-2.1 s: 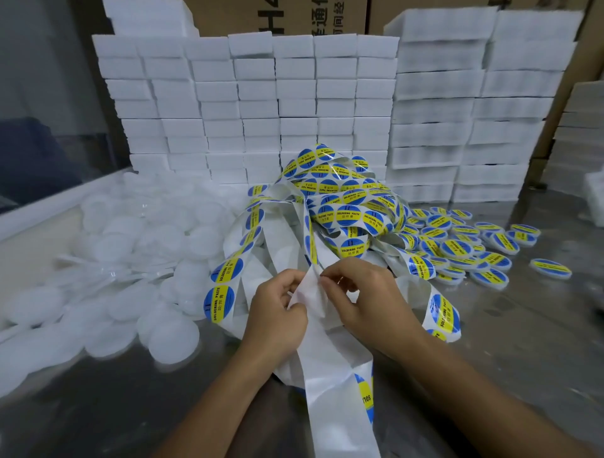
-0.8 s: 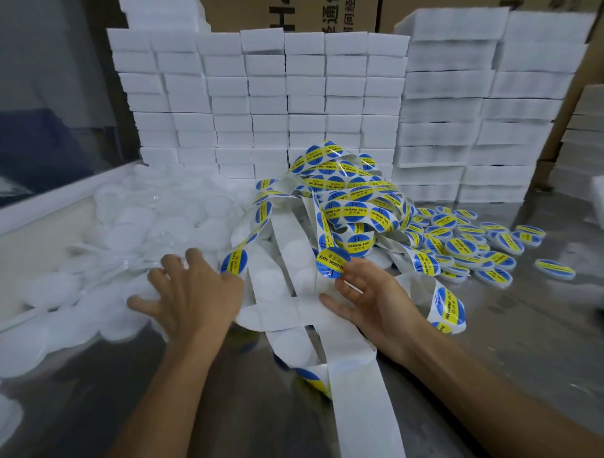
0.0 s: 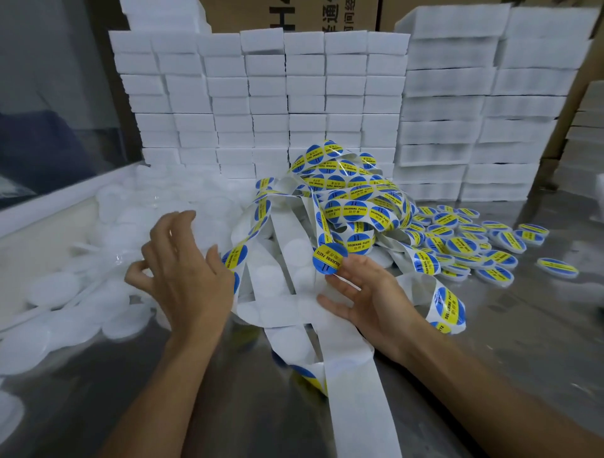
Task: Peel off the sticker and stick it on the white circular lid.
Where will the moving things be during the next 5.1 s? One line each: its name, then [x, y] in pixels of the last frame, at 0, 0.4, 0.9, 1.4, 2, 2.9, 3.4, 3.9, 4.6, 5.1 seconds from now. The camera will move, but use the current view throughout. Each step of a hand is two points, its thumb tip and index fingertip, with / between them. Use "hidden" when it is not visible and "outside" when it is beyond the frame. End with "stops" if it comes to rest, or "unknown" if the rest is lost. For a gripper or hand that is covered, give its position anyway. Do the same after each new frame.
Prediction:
round blue and yellow sticker: [329, 258] [338, 244] [333, 245] [330, 254] [314, 261] [313, 263] [315, 258] [320, 261] [334, 279] [333, 284]
white circular lid: hidden [315, 257] [318, 265] [303, 261] [312, 262] [312, 263] [313, 259] [320, 262] [332, 280] [332, 285]
left hand: [212, 252]/[191, 216] [319, 277]/[309, 232] [307, 270]/[303, 255] [296, 272]/[292, 266] [299, 268]/[295, 262] [301, 268]/[296, 259] [316, 277]/[308, 269] [314, 276]/[311, 246] [332, 286]/[331, 260] [323, 287]/[328, 263]
right hand: [338, 263]/[337, 259] [333, 265]/[342, 253] [328, 270]/[342, 254] [341, 260]/[338, 255] [331, 270]/[325, 262] [327, 270]/[324, 266] [312, 280]/[317, 247] [320, 274]/[328, 244] [342, 263]/[336, 274] [342, 264]/[337, 276]

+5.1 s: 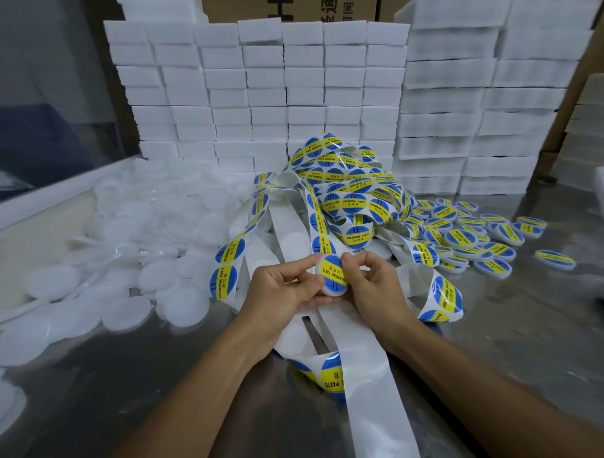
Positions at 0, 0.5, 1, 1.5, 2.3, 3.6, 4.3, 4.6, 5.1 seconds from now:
long backing strip of stickers: [319, 228] [319, 228] [323, 229] [326, 232] [318, 225] [312, 207] [318, 219] stops
round blue and yellow sticker: [332, 275] [319, 279] [342, 264] hidden hidden hidden hidden hidden hidden
white circular lid: [331, 276] [319, 280] [342, 265] hidden hidden hidden hidden hidden hidden
round blue and yellow sticker: hidden hidden [319, 259] [312, 264] [316, 250] [316, 236] [324, 252] [322, 255] [327, 249]
white circular lid: hidden hidden hidden hidden hidden hidden hidden [215, 274] [214, 232]
left hand: [323, 278]/[327, 255] [311, 267]/[310, 258] [330, 299]/[318, 275] [308, 278]/[301, 270] [314, 261]/[317, 266] [328, 284]/[322, 281] [212, 273]/[186, 264] [230, 278]/[202, 262] [213, 224]/[216, 218]
right hand: [341, 255]/[336, 268] [327, 266]/[319, 262] [342, 241]/[339, 245] [423, 240]/[450, 227] [326, 267]/[324, 261] [334, 249]/[332, 240] [331, 259]/[331, 255] [332, 260]/[332, 256] [334, 255]/[330, 251]

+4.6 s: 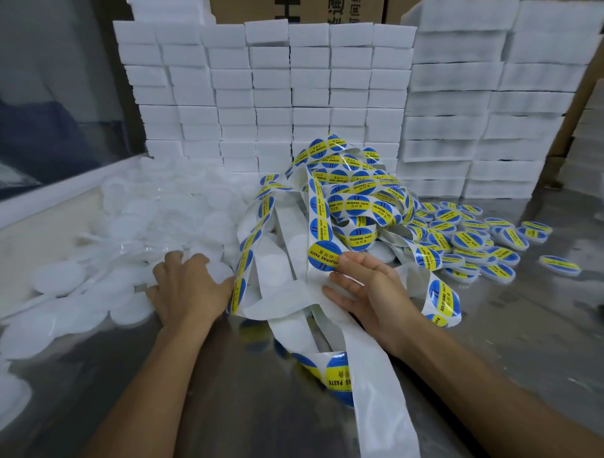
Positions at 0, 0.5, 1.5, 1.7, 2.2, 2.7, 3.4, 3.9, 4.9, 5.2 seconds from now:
round blue and yellow sticker: [325, 256] [330, 250] [326, 247] [319, 252] [314, 255] [317, 256] [320, 247] [334, 271] [338, 280] [320, 272]
white circular lid: [218, 273] [218, 232] [309, 254] [313, 255] [312, 256] [316, 256] [317, 248] [332, 272] [335, 280] [319, 273]
left hand: [233, 277]/[205, 261] [217, 224]/[220, 218] [297, 257]/[290, 248] [300, 257]/[294, 249] [301, 258]/[297, 251] [308, 259]/[305, 254] [327, 264]/[322, 266] [327, 275]/[324, 274] [331, 280]/[328, 288] [302, 256]/[309, 265]
right hand: [334, 261]/[334, 257] [336, 257]/[332, 252] [338, 253]/[331, 249] [335, 259]/[326, 255] [329, 260]/[322, 258] [329, 261]/[326, 260] [326, 262]/[321, 236] [339, 261]/[335, 268] [342, 253]/[343, 276] [315, 275]/[319, 267]

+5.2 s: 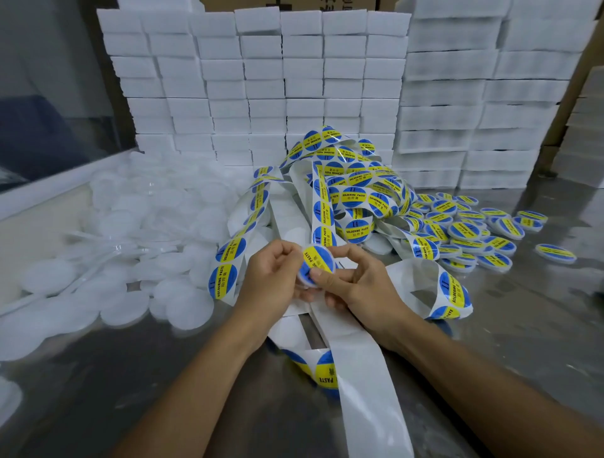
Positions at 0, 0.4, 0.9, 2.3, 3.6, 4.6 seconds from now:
round blue and yellow sticker: [317, 264] [328, 264] [386, 215] hidden hidden hidden
white circular lid: [316, 265] [326, 265] [385, 216] hidden hidden hidden
round blue and yellow sticker: hidden hidden [324, 274] [341, 251] [326, 253] [325, 252]
left hand: [298, 249]/[306, 258] [297, 256]/[309, 263] [318, 282]/[323, 278] [323, 277]/[314, 262] [259, 230]/[241, 199] [196, 235]/[196, 217]
right hand: [312, 267]/[315, 259] [338, 249]/[328, 260] [399, 215]/[393, 208] [354, 240]/[352, 248] [334, 252]/[331, 256] [335, 251]/[332, 249]

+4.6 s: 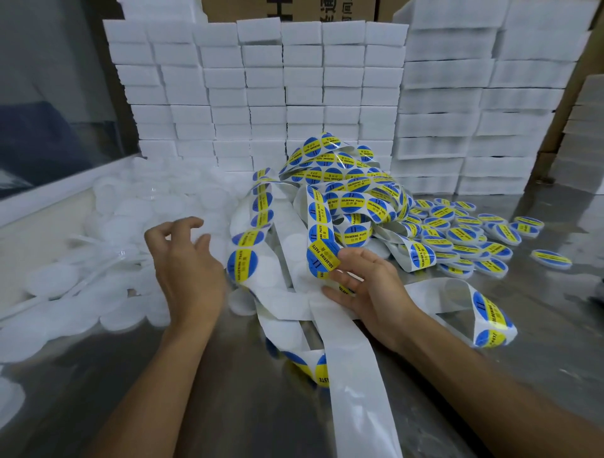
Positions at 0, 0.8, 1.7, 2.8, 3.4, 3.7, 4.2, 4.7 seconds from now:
round blue and yellow sticker: [323, 257] [320, 231] [341, 244] [312, 259] [318, 255] [316, 250] [308, 244] [324, 250]
white circular lid: [192, 236] [326, 280] [311, 259] [311, 260] [316, 256] [314, 251] [308, 246] [324, 252]
left hand: [197, 239]/[198, 222] [316, 258]/[314, 255] [304, 265]/[300, 259] [304, 263]/[300, 257] [311, 265]/[305, 259] [318, 268]/[311, 264] [304, 259]/[295, 248] [321, 264]/[315, 255]
right hand: [333, 256]/[330, 253] [318, 266]/[328, 237] [348, 248]/[345, 248] [329, 260]/[322, 259] [324, 262]/[325, 251] [315, 269]/[318, 238] [317, 262]/[321, 236] [328, 255]/[334, 239]

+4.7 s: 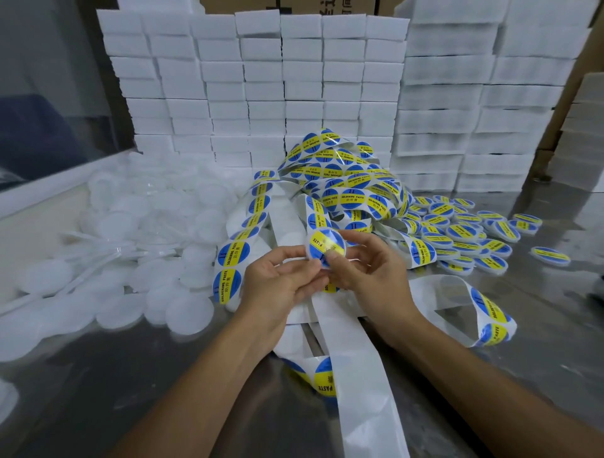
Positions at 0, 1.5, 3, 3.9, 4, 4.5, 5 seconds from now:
round blue and yellow sticker: [326, 246] [328, 259] hidden hidden hidden hidden hidden
round blue and yellow sticker: hidden hidden [317, 279] [322, 245] [322, 247] [334, 243] [342, 224]
left hand: [323, 261]/[316, 252] [323, 277]/[321, 278] [314, 272]/[301, 253] [314, 273]/[313, 253] [313, 272]/[312, 254] [314, 269]/[318, 257] [322, 276]/[314, 282]
right hand: [330, 252]/[335, 235] [327, 259]/[327, 248] [436, 217]/[447, 214] [325, 265]/[325, 257] [325, 265]/[323, 260] [340, 252]/[338, 259] [345, 238]/[343, 236]

